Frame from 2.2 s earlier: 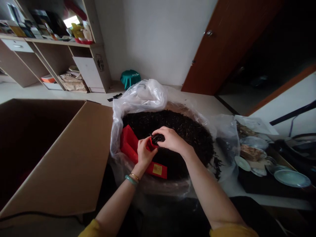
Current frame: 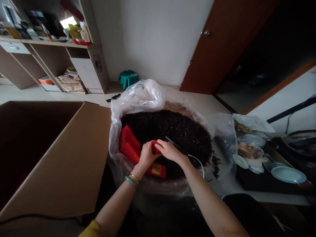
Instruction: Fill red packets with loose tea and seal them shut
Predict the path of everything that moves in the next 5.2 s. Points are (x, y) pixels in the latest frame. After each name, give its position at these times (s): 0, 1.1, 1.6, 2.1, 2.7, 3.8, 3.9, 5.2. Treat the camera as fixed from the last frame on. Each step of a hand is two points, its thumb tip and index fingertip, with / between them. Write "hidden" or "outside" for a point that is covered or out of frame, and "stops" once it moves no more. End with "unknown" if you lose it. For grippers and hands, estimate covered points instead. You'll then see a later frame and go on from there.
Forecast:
left hand: (158, 152)/(155, 141) (156, 152)/(156, 142) (148, 145)/(152, 140) (147, 145)/(151, 140) (150, 147)/(154, 142) (162, 147)/(163, 147) (162, 146)/(163, 146) (156, 143)/(153, 143)
right hand: (156, 146)/(155, 148) (156, 149)/(156, 152) (152, 155)/(152, 155) (154, 150)/(152, 149) (154, 153)/(155, 154) (160, 145)/(162, 149) (161, 144)/(161, 149) (163, 145)/(164, 143)

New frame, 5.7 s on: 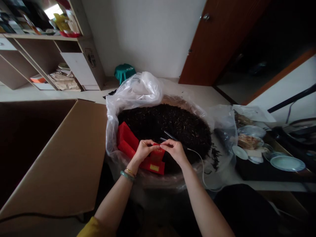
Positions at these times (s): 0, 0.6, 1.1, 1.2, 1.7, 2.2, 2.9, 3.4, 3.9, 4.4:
black corded heat sealer: (175, 140) (175, 140) (172, 139) (173, 137) (161, 142) (164, 140) (162, 142) (162, 142) (162, 143) (174, 136)
right hand: (160, 145)/(160, 146) (161, 142)/(159, 143) (171, 142)/(171, 134) (171, 139)/(172, 132) (162, 146)/(159, 140) (165, 145)/(162, 137) (164, 145)/(161, 139) (164, 145)/(160, 140) (164, 146)/(160, 141) (175, 139)/(175, 132)

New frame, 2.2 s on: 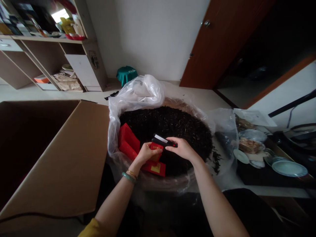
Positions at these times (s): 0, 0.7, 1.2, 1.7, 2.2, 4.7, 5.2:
black corded heat sealer: (165, 142) (164, 144) (164, 144) (164, 145) (175, 139) (177, 149) (177, 149)
left hand: (164, 150)/(161, 148) (164, 151)/(160, 149) (164, 150)/(161, 149) (163, 147)/(161, 147) (160, 144)/(158, 143) (148, 148)/(147, 140) (155, 141)/(157, 143)
right hand: (166, 147)/(164, 139) (165, 147)/(162, 141) (165, 147)/(161, 142) (166, 148)/(161, 143) (176, 141)/(176, 135) unknown

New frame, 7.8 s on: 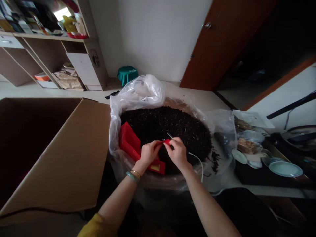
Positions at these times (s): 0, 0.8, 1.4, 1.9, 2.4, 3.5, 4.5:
red packet with gold label: (161, 145) (158, 151) (165, 147) (163, 147) (161, 146) (152, 143) (153, 144)
left hand: (160, 145)/(161, 142) (154, 137)/(154, 143) (159, 150)/(165, 138) (162, 151)/(165, 140) (158, 149)/(162, 139) (154, 142)/(152, 133) (155, 142)/(153, 133)
right hand: (166, 142)/(167, 147) (159, 152)/(156, 148) (169, 141)/(163, 143) (164, 142)/(155, 147) (163, 140)/(156, 147) unknown

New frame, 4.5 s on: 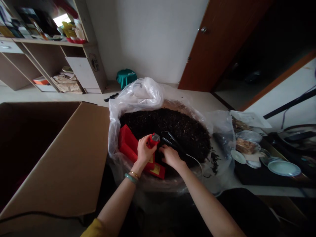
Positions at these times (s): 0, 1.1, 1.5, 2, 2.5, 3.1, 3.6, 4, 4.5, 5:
handful of dark tea leaves: (161, 155) (159, 136) (157, 137) hidden hidden hidden hidden hidden hidden hidden
handful of dark tea leaves: hidden hidden hidden (159, 156) (167, 138) (160, 137) (163, 139) hidden hidden hidden
left hand: (154, 145)/(152, 136) (154, 145)/(153, 136) (154, 145)/(153, 136) (154, 144)/(152, 136) (154, 144)/(153, 135) (154, 145)/(152, 135) (155, 144)/(152, 135) (156, 148)/(156, 137) (156, 146)/(155, 135) (160, 147)/(158, 142)
right hand: (164, 159)/(159, 154) (160, 140)/(154, 133) (158, 139)/(149, 133) (159, 162)/(154, 147) (166, 141)/(162, 137) (159, 139)/(155, 136) (162, 142)/(159, 135) (156, 152)/(156, 149) (160, 144)/(157, 144) (156, 144)/(156, 140)

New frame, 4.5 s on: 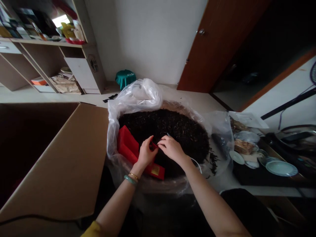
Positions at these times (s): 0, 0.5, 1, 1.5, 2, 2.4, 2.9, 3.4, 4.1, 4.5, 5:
red packet with gold label: (154, 147) (156, 146) (158, 148) (159, 150) (159, 150) (156, 148) (156, 148) (157, 147) (159, 148) (159, 150) (156, 155)
left hand: (155, 148)/(154, 136) (159, 148)/(157, 144) (163, 152)/(158, 140) (165, 156)/(160, 141) (164, 154)/(158, 140) (162, 151)/(157, 142) (162, 150)/(157, 146) (164, 152)/(159, 143) (164, 154)/(160, 147) (165, 156)/(161, 147) (157, 143)/(158, 147)
right hand: (159, 145)/(157, 146) (155, 146)/(155, 141) (160, 149)/(158, 142) (161, 149)/(160, 146) (163, 139)/(162, 137) (162, 141)/(160, 136) (162, 136)/(162, 132) (160, 142)/(158, 143) (160, 146)/(160, 142) (158, 147)/(160, 148) (159, 144)/(159, 142)

